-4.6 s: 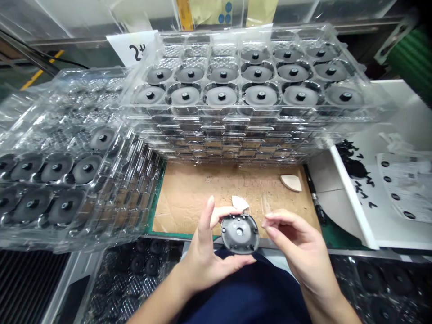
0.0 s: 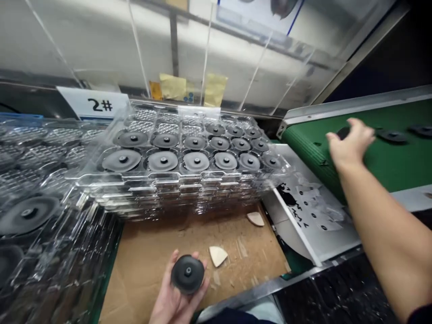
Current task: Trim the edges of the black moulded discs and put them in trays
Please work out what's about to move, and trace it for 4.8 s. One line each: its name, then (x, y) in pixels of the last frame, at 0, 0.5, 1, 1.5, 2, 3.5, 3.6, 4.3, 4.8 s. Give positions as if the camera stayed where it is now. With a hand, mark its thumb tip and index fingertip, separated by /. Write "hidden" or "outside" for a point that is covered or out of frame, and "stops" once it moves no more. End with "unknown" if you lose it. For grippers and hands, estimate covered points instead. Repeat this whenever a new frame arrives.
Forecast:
black moulded disc: (188, 274) (198, 259) (198, 259) (197, 260) (205, 266) (208, 279) (213, 268) (211, 268) (209, 269)
white wedge sponge: (217, 256) (217, 256) (219, 257) (224, 247) (224, 258) (209, 262) (216, 285) (221, 263) (222, 255)
black moulded disc: (344, 134) (253, 246) (259, 244) stops
left hand: (170, 281)/(177, 254) (188, 268)/(189, 245) (193, 267)/(189, 246) (193, 270)/(187, 247) (202, 275)/(193, 249) (216, 270)/(208, 248) (221, 276)/(213, 248) unknown
right hand: (328, 126)/(348, 119) (249, 250)/(247, 232) (215, 268)/(212, 250) (225, 267)/(213, 255) (227, 277)/(212, 270) (221, 267)/(209, 274) (222, 272)/(211, 281) (229, 263)/(216, 281) (222, 244)/(217, 237)

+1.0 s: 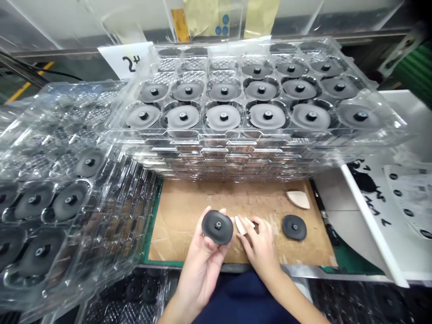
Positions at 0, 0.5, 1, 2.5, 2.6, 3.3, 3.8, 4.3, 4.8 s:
black moulded disc: (217, 227) (215, 229) (222, 238) (224, 250) (230, 243) (228, 242) (226, 241) (215, 231) (231, 254)
white wedge sponge: (243, 225) (247, 224) (244, 235) (230, 241) (236, 267) (244, 236) (247, 226) (248, 220) (228, 240)
left hand: (209, 234)/(211, 211) (208, 239)/(207, 213) (216, 248)/(212, 217) (233, 247)/(230, 219) (237, 256)/(234, 221) unknown
right hand: (238, 234)/(237, 218) (246, 243)/(233, 229) (246, 255)/(229, 244) (238, 249)/(223, 251) (238, 255)/(225, 258) (248, 253)/(228, 264) (248, 216)/(243, 208) (248, 220)/(244, 214) (235, 249)/(220, 239)

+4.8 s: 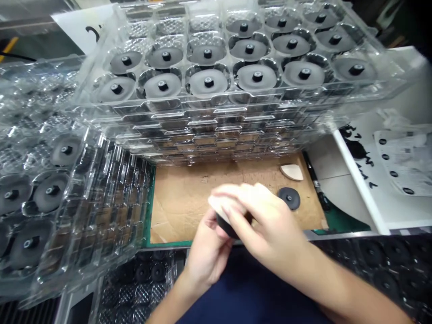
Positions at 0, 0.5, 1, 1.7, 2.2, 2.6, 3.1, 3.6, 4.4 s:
black moulded disc: (228, 226) (235, 224) (248, 216) (233, 206) (229, 208) (227, 218) (240, 216) (240, 219) (232, 206)
white wedge sponge: (220, 206) (245, 247) (276, 218) (266, 198) (252, 201) (236, 204) (265, 225) (244, 223) (259, 199)
left hand: (231, 220)/(227, 194) (243, 231)/(234, 195) (252, 219)/(237, 187) (226, 213)/(228, 187) (236, 229)/(233, 200) (222, 230)/(222, 193) (231, 224)/(239, 197) (239, 228)/(237, 198) (230, 211)/(223, 188)
right hand: (230, 218)/(214, 211) (261, 240)/(239, 231) (282, 232)/(264, 221) (261, 205)/(253, 194) (240, 230)/(223, 225) (258, 207)/(234, 211) (269, 216)/(263, 212) (274, 220)/(248, 217) (257, 201)/(248, 192)

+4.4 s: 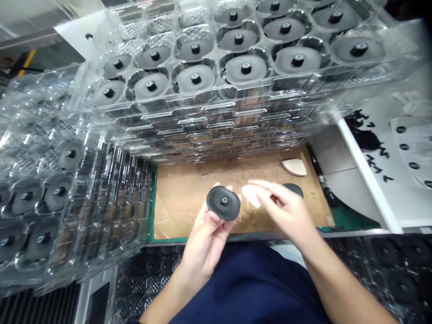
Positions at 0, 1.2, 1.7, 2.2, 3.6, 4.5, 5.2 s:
black moulded disc: (223, 202) (227, 215) (238, 230) outside (191, 255) (213, 181) (217, 197)
white wedge sponge: (254, 194) hidden (246, 206) hidden (274, 249) (218, 186) (209, 166)
left hand: (219, 208)/(217, 185) (222, 225)/(226, 190) (241, 226)/(248, 210) unknown
right hand: (251, 197)/(242, 188) (247, 213)/(238, 207) (251, 212)/(226, 212) outside (274, 244)/(263, 222) (219, 182)/(203, 180) (220, 186)/(202, 176)

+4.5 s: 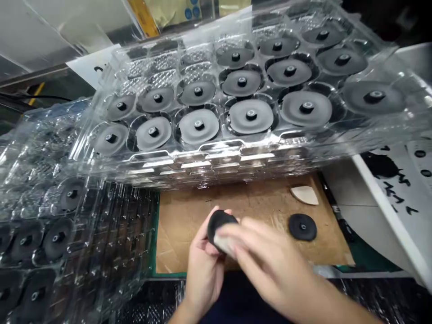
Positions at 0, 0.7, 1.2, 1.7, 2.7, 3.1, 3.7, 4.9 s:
black moulded disc: (220, 225) (225, 257) (225, 262) (220, 249) (218, 262) (218, 254) (200, 269) (195, 264)
white wedge sponge: (226, 243) (217, 227) (248, 279) (230, 291) (210, 247) (253, 240) (252, 244) (243, 237)
left hand: (226, 232)/(219, 210) (232, 265)/(223, 228) (219, 263)/(217, 227) (216, 251)/(212, 217) (223, 254)/(220, 227) (202, 269)/(210, 225) (196, 298)/(194, 243) (184, 291)/(190, 238)
right hand: (227, 239)/(209, 234) (229, 255)/(209, 241) (253, 282)/(233, 270) (247, 276)/(226, 261) (218, 265)/(201, 256) (254, 239)/(243, 232) (249, 255)/(241, 238) (243, 243)/(234, 236)

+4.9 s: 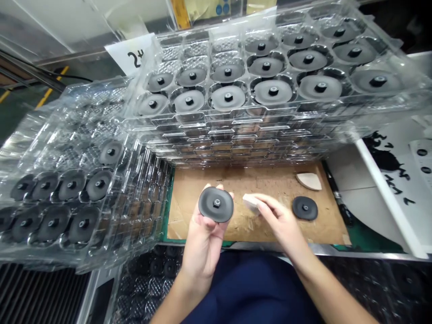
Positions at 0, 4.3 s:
black moulded disc: (217, 204) (232, 213)
white wedge sponge: (252, 202) (239, 194)
left hand: (210, 215)/(211, 190) (239, 221)/(224, 193)
right hand: (252, 204)/(244, 202) (240, 198)/(229, 192)

